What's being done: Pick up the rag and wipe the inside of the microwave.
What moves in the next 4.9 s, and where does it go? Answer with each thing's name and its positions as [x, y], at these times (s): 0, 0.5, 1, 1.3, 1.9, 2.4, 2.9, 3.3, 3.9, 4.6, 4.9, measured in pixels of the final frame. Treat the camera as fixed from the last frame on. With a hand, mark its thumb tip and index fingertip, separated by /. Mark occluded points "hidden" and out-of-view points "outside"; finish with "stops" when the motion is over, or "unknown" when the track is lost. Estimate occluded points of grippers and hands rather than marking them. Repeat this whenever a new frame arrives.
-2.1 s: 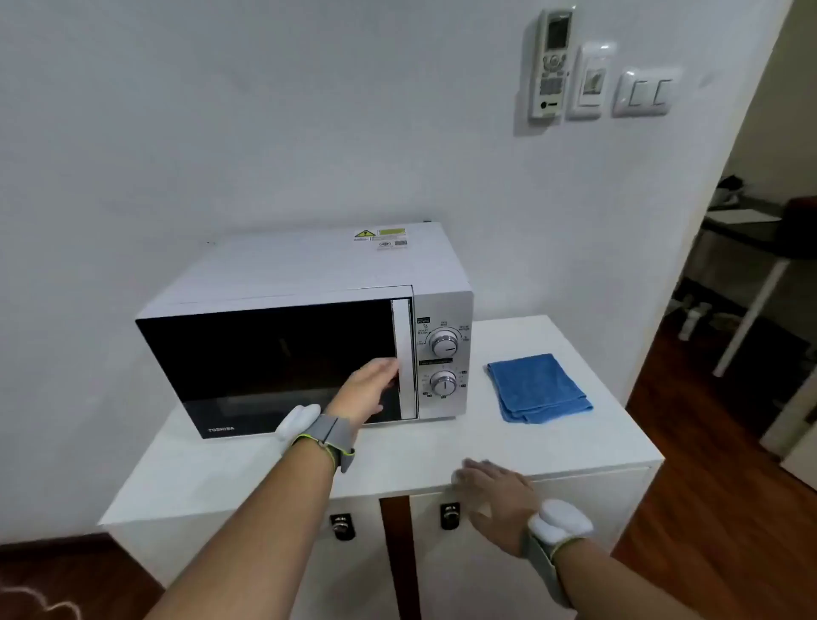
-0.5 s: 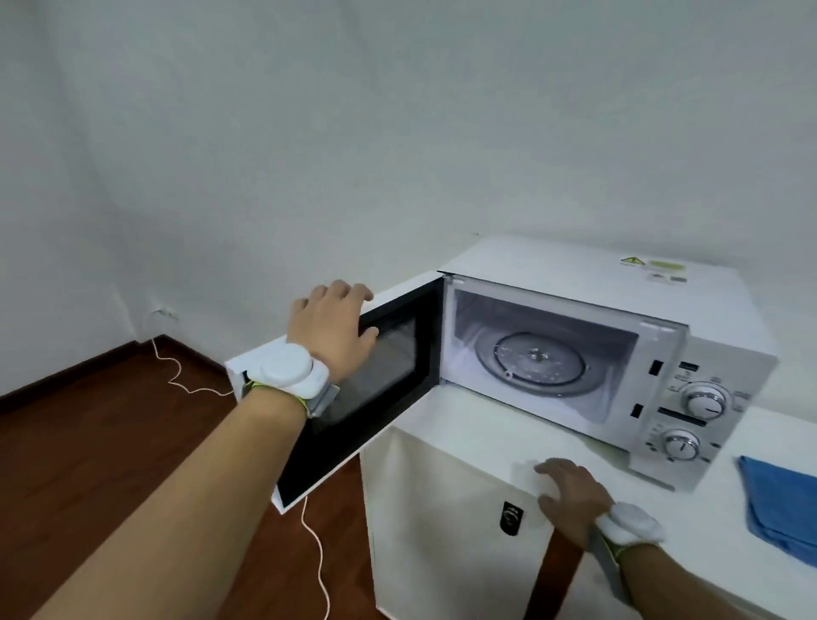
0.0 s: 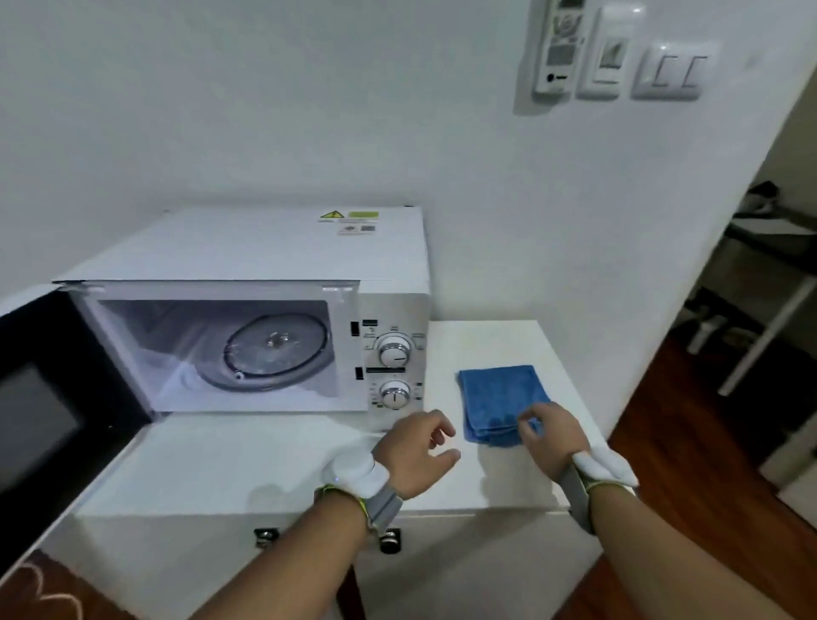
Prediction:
blue rag: [502, 403] [514, 413] [437, 513] [262, 474] [233, 370] [243, 368] [236, 356] [241, 348] [271, 352] [276, 358] [271, 367]
left hand: [473, 447]/[467, 430] [489, 412]/[492, 380] [380, 519]/[400, 474] [209, 483]/[234, 440] [200, 363]/[212, 346] [248, 373]/[239, 350] [240, 360]/[245, 348] [244, 354]/[252, 338] [278, 354]/[293, 338] [283, 358]/[301, 348] [285, 370]/[306, 367]
right hand: [531, 419]/[528, 417] [540, 417]/[535, 404] [464, 497]/[442, 463] [316, 475]/[298, 427] [264, 368]/[261, 351] [312, 372]/[342, 344] [310, 372]/[345, 335] [308, 371]/[344, 335] [323, 348]/[346, 332] [334, 336]/[334, 353] [335, 337]/[335, 357]

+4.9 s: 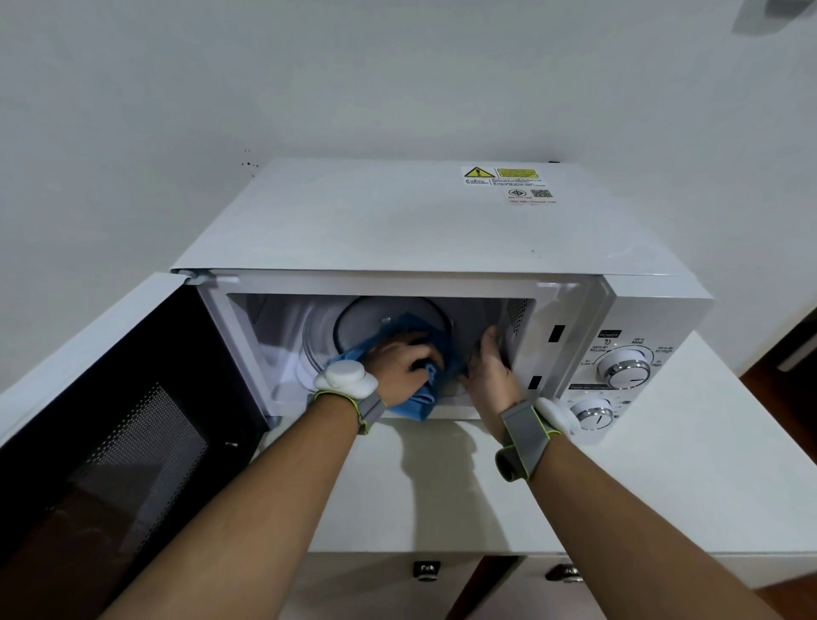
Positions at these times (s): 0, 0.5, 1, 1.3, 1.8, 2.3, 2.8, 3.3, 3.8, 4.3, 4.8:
blue rag: [403, 366] [372, 372] [345, 350] [337, 350] [371, 356] [386, 362] [342, 377] [337, 361] [372, 371] [362, 358] [400, 378]
left hand: [422, 370]/[443, 365] [387, 368]/[406, 377] [370, 360]/[381, 339] [364, 354]/[364, 331] [393, 357]/[396, 332] [430, 385]/[426, 349] [382, 396]/[376, 370] [379, 360]/[358, 329] [403, 378]/[414, 370] [389, 354]/[379, 343] [419, 396]/[439, 384]
right hand: [482, 331]/[465, 350] [482, 329]/[468, 345] [482, 327]/[471, 332] [481, 329]/[469, 342] [483, 329]/[470, 340] [483, 327]/[467, 341] [480, 329]/[469, 343] [477, 324]/[472, 323] [477, 323]/[468, 328] [479, 326]/[471, 327] [478, 326]/[457, 343]

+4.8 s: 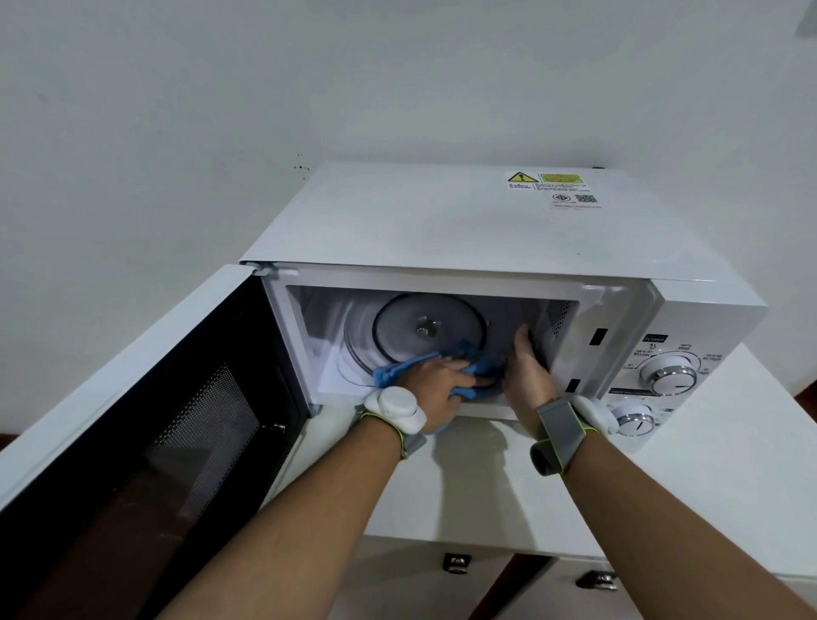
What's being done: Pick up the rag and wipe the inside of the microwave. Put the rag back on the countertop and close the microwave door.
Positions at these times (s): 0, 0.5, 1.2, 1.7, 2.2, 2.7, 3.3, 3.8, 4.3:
black microwave door with white frame: [168, 450] [168, 450] [168, 450] [168, 450] [168, 450] [168, 450] [176, 498] [406, 411] [396, 353]
blue rag: [440, 373] [364, 407] outside outside [777, 451] outside stops
left hand: [456, 392]/[475, 383] [376, 413]/[394, 413] outside/[812, 495] [744, 351]/[758, 336] [720, 486]/[727, 474] [488, 397]/[469, 396] outside [661, 506]/[635, 499] [639, 369]/[597, 389]
right hand: [516, 328]/[493, 345] [508, 330]/[502, 329] outside outside outside/[787, 469] [615, 510]/[578, 494] [550, 535]/[492, 496] [641, 552]/[601, 486] [702, 554]/[655, 494]

